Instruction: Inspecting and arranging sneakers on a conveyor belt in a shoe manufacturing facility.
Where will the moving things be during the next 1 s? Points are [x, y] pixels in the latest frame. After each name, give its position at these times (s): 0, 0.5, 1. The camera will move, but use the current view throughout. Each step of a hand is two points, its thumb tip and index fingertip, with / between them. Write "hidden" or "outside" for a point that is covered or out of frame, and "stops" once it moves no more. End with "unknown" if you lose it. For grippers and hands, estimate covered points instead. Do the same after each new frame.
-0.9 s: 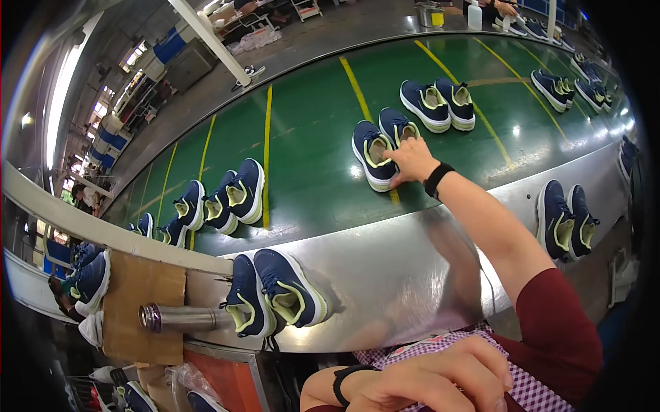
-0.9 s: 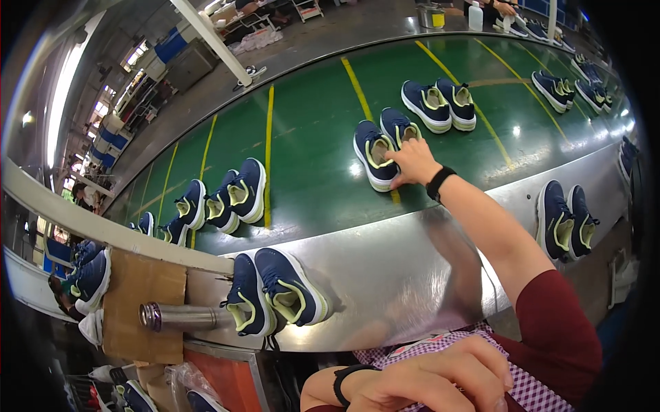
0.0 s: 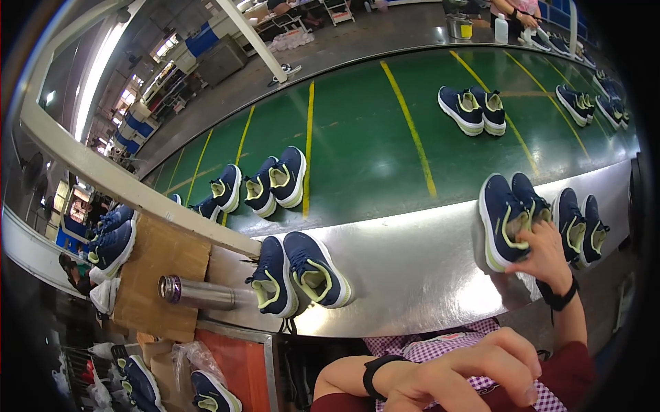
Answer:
left hand: outside [441, 399]/[575, 358] unknown
right hand: [509, 272]/[520, 240] [513, 279]/[525, 254] [526, 278]/[534, 242]

